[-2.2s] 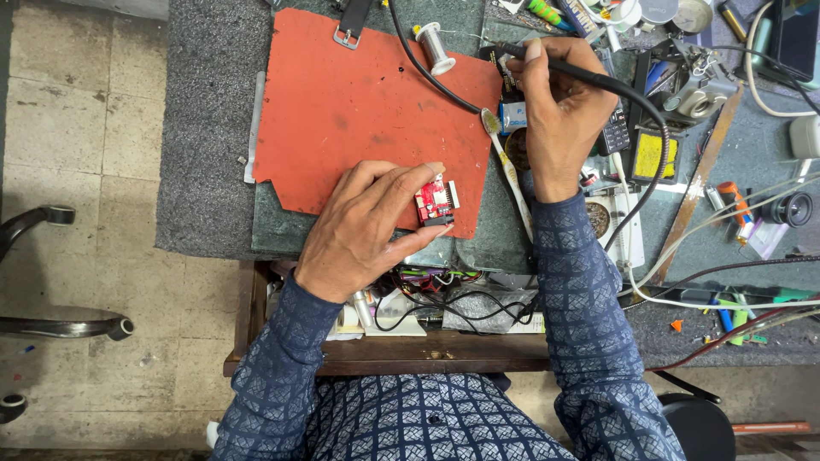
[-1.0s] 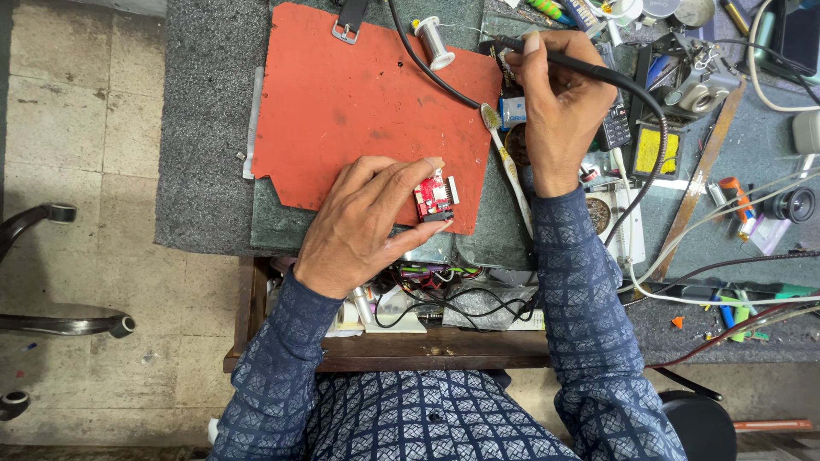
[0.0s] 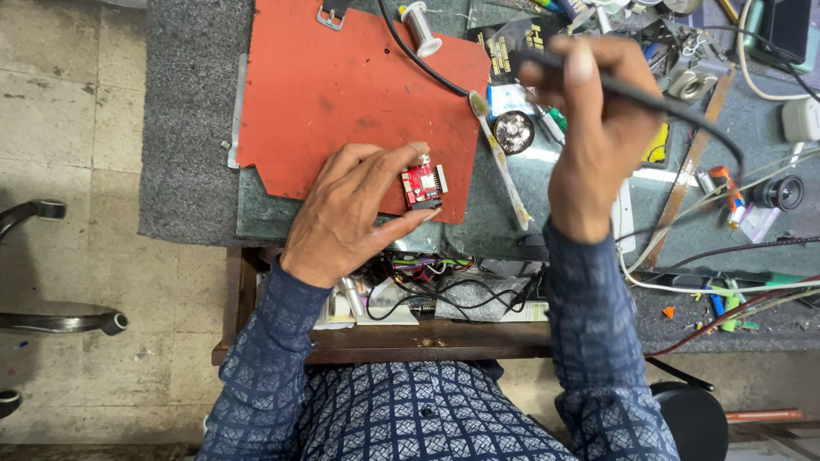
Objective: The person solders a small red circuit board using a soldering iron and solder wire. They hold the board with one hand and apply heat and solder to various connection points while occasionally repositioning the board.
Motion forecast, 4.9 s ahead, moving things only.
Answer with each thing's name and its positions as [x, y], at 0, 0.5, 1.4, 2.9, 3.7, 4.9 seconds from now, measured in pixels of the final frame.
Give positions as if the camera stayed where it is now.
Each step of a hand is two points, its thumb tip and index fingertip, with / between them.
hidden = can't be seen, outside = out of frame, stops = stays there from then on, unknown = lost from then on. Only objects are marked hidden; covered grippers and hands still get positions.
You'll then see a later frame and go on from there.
small red circuit board: [423, 183] [422, 185] [423, 194] [427, 203] stops
black soldering iron: [577, 72] [522, 209] [510, 221] [505, 237] [502, 240] [498, 239]
left hand: [429, 215]/[418, 146] [428, 214]/[413, 141] [428, 229]/[419, 156] [433, 240]/[428, 166] [433, 237]/[426, 166] [431, 237]/[422, 166]
right hand: [582, 58]/[559, 64] [497, 197]/[490, 184] [481, 210]/[478, 192] [470, 214]/[474, 199] [466, 215]/[470, 200] [462, 213]/[465, 200]

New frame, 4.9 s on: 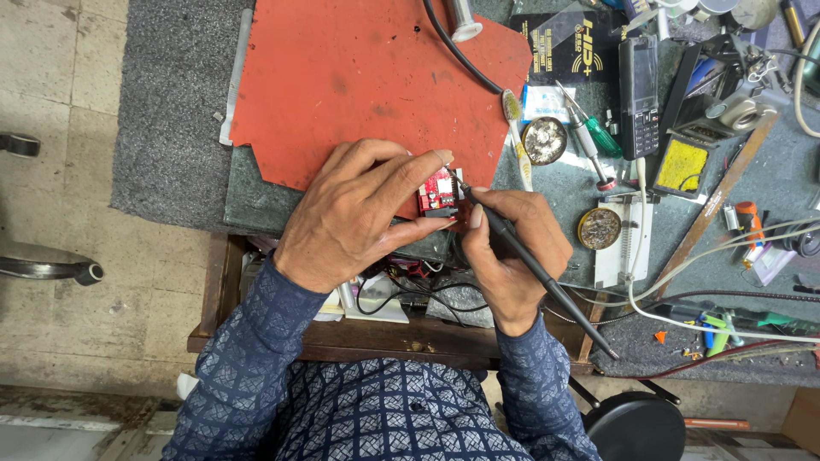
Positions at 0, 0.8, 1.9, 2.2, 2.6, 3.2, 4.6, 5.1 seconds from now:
right hand: [477, 209]/[483, 196] [477, 209]/[484, 193] [477, 209]/[483, 193] [478, 209]/[483, 196] [480, 212]/[490, 199] [473, 210]/[480, 195] [471, 209]/[478, 194] [503, 211]/[505, 196]

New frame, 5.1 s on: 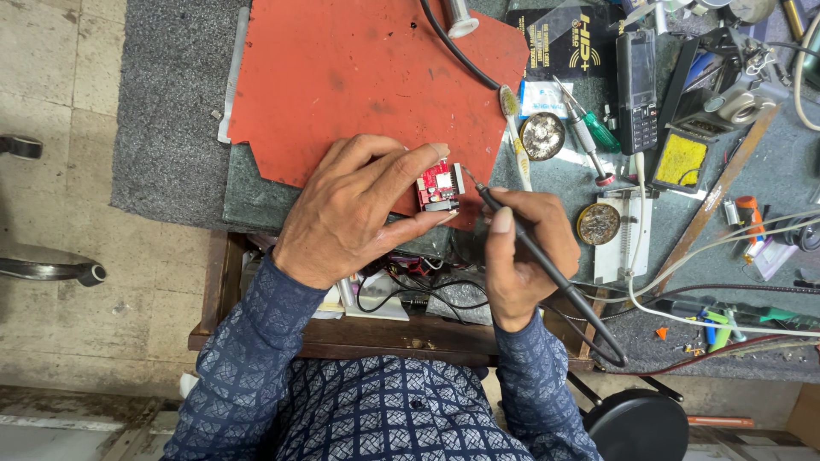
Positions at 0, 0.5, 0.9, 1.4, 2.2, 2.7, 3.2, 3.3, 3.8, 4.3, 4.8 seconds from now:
small red circuit board: [438, 184] [433, 172] [429, 150] [425, 145] [412, 129] [429, 153] [427, 164] [426, 167] stops
black soldering iron: [525, 239] [530, 228] [532, 220] [528, 217] [526, 214] [503, 239] [501, 239] [500, 241] [496, 245] stops
left hand: [442, 220]/[440, 148] [433, 211]/[432, 123] [425, 196]/[427, 98] [419, 189]/[428, 96] [424, 166]/[393, 61] [406, 176]/[408, 87] [415, 179]/[400, 86] [417, 183]/[406, 91] [420, 187]/[418, 108] [421, 184]/[419, 112] [419, 184]/[422, 115]
right hand: [502, 208]/[504, 193] [519, 197]/[507, 183] [522, 186]/[510, 172] [515, 184]/[500, 169] [517, 185]/[499, 173] [472, 205]/[481, 197] [474, 213]/[478, 206] [472, 216]/[476, 209] [467, 219]/[474, 213] [463, 220]/[471, 212] [460, 222]/[470, 216]

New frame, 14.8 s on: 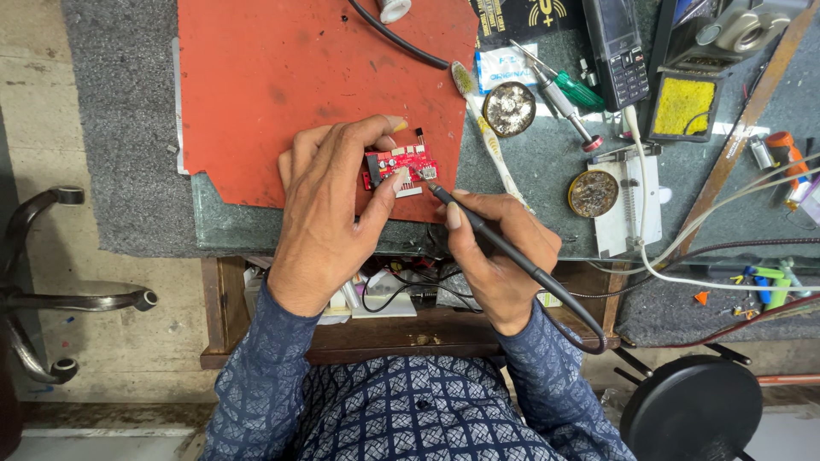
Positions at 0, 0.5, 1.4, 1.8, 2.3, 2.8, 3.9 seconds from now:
small red circuit board: [402, 166] [403, 167] [405, 171] [402, 163] [401, 156] [392, 160] [411, 182]
black soldering iron: [488, 232] [483, 229] [507, 246] [510, 248] [517, 231] [500, 215] [505, 232]
left hand: [402, 181]/[393, 120] [402, 181]/[393, 120] [401, 184]/[393, 139] [408, 185]/[382, 133] [384, 178]/[368, 138] [392, 204]/[367, 147] [433, 222]/[402, 137]
right hand: [453, 206]/[462, 198] [448, 207]/[458, 197] [488, 222]/[493, 211] [496, 227]/[499, 215] [498, 211]/[504, 197] [471, 201]/[474, 190] [471, 209]/[479, 204]

